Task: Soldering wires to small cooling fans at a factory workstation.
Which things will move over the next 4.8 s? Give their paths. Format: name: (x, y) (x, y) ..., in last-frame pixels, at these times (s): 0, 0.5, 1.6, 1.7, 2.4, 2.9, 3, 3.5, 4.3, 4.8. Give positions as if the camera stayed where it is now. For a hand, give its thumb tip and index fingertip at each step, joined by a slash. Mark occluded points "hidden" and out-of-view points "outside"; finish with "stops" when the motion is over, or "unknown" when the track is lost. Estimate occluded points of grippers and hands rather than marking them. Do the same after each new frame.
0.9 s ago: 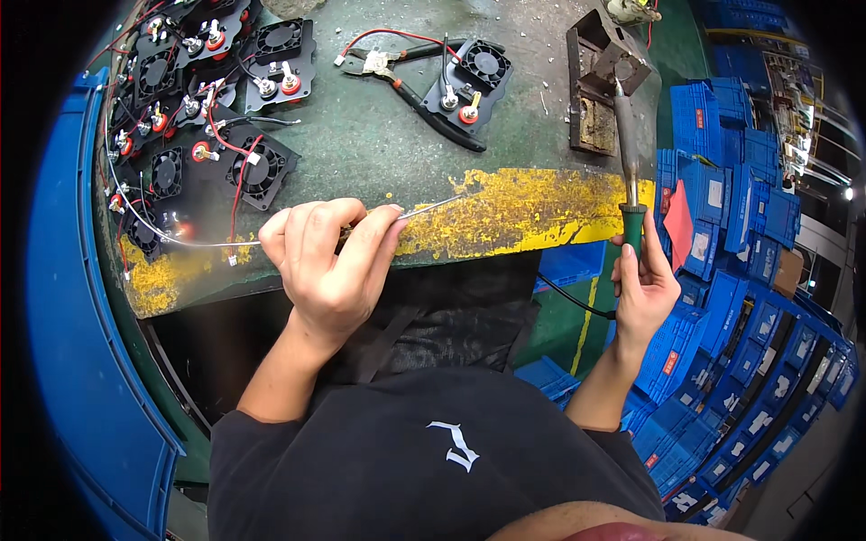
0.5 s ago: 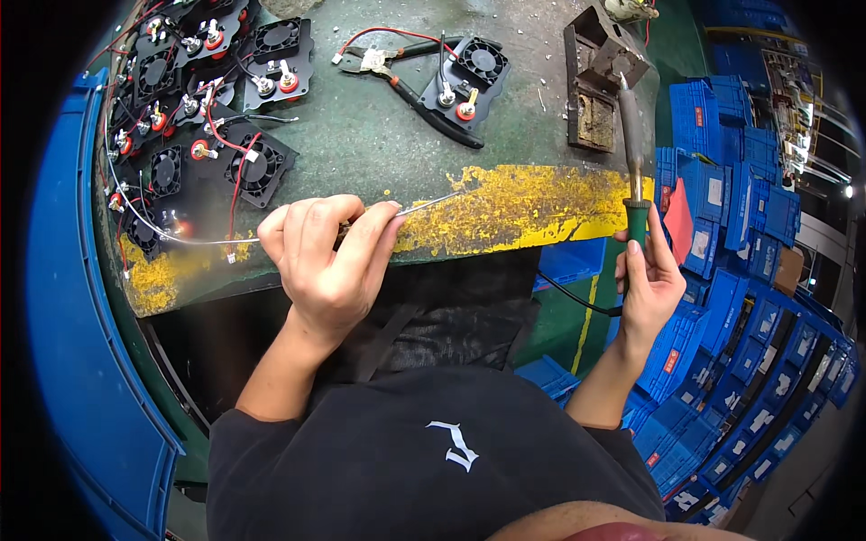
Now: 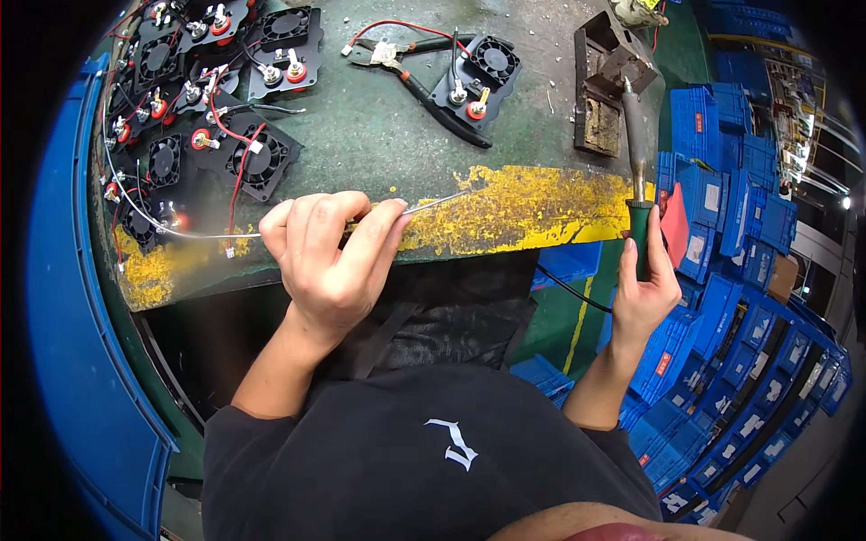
green-handled soldering iron: (639, 184) (637, 200) (642, 226) (642, 225) (654, 235) (652, 232) (650, 229) (654, 221) (653, 227) (667, 235)
right hand: (631, 240)/(656, 206) (629, 258)/(654, 225) (651, 286)/(666, 249) (654, 286)/(667, 249) (677, 297)/(672, 260) (658, 289)/(667, 254) (659, 284)/(663, 252) (671, 274)/(681, 237) (682, 266)/(661, 270) (699, 271)/(671, 281)

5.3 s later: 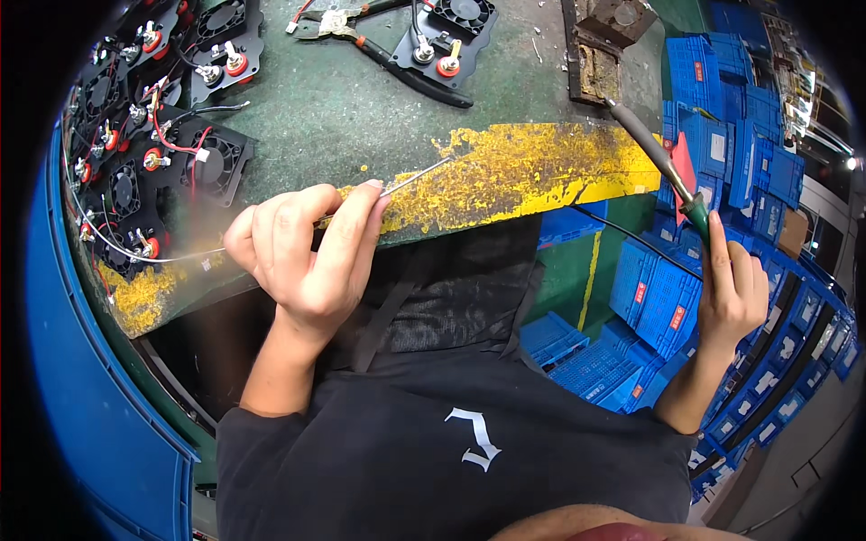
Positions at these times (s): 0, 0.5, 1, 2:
green-handled soldering iron: (682, 189) (681, 191) (693, 191) (660, 154)
right hand: (712, 244)/(715, 212) (720, 255)/(714, 218) (710, 253)/(723, 222) (675, 217)/(689, 182)

